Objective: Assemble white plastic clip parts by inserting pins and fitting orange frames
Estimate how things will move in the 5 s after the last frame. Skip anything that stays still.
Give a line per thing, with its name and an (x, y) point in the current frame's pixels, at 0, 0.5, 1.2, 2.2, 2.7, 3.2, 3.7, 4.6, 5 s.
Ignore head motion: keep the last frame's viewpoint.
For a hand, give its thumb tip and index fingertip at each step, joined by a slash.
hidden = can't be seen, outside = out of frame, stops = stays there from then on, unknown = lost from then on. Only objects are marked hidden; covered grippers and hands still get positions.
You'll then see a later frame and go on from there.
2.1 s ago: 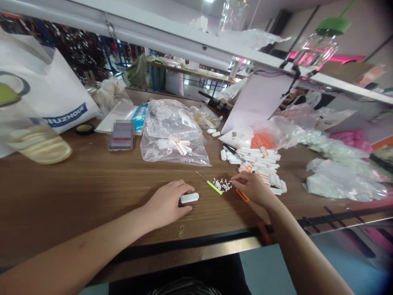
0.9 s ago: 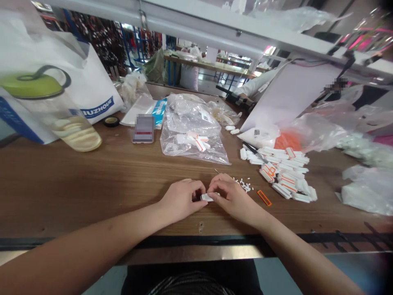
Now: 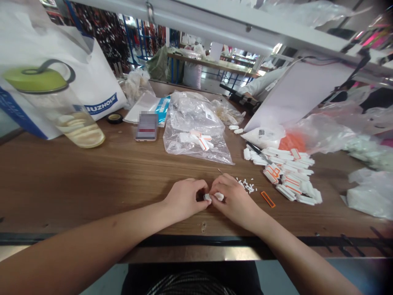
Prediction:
right hand: (212, 194)/(212, 200) (215, 198)/(210, 201) (255, 177)/(256, 184) (211, 194)/(210, 199) (214, 198)/(209, 200) (246, 181)/(243, 184) (254, 184)/(254, 187) (212, 195)/(213, 199) (213, 197)/(213, 202)

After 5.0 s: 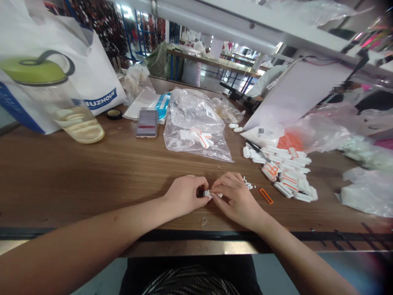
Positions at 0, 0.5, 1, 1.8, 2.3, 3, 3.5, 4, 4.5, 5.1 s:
right hand: (214, 193)/(213, 198) (222, 193)/(217, 193) (260, 186)/(259, 191) (259, 183)/(257, 186) (262, 182)/(258, 184) (260, 185)/(257, 186) (241, 185)/(242, 189) (216, 191)/(216, 194) (215, 192)/(214, 195) (218, 193)/(213, 195)

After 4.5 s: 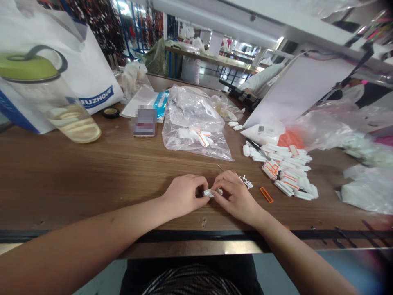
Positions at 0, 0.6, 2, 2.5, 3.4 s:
right hand: (214, 191)/(214, 194) (217, 193)/(213, 194) (248, 174)/(247, 179) stops

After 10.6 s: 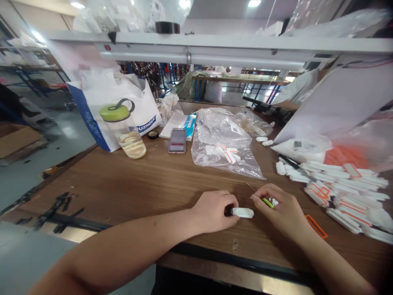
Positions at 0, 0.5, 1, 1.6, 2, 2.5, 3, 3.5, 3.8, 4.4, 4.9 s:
right hand: (254, 197)/(257, 203) (254, 197)/(257, 203) (253, 197)/(257, 204) (255, 198)/(257, 204) (253, 198)/(255, 204) (253, 199)/(256, 205) (252, 199)/(255, 205) (253, 199)/(254, 204) (249, 204)/(251, 209) (244, 210)/(246, 215) (248, 210)/(243, 211)

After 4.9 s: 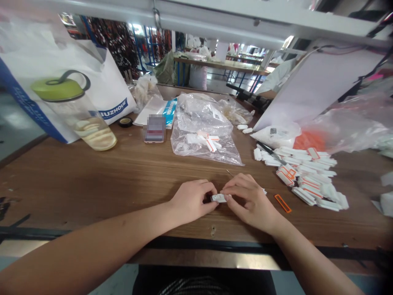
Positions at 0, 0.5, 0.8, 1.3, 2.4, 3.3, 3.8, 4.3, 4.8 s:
left hand: (217, 203)/(215, 200) (210, 202)/(211, 201) (212, 202)/(212, 201) (208, 202)/(209, 200) unknown
right hand: (226, 197)/(221, 198) (219, 204)/(218, 205) (220, 204)/(219, 204) (216, 203)/(220, 206) (208, 200)/(216, 203) (220, 196)/(222, 206) (218, 204)/(217, 204) (216, 200)/(219, 205) (217, 195)/(220, 205)

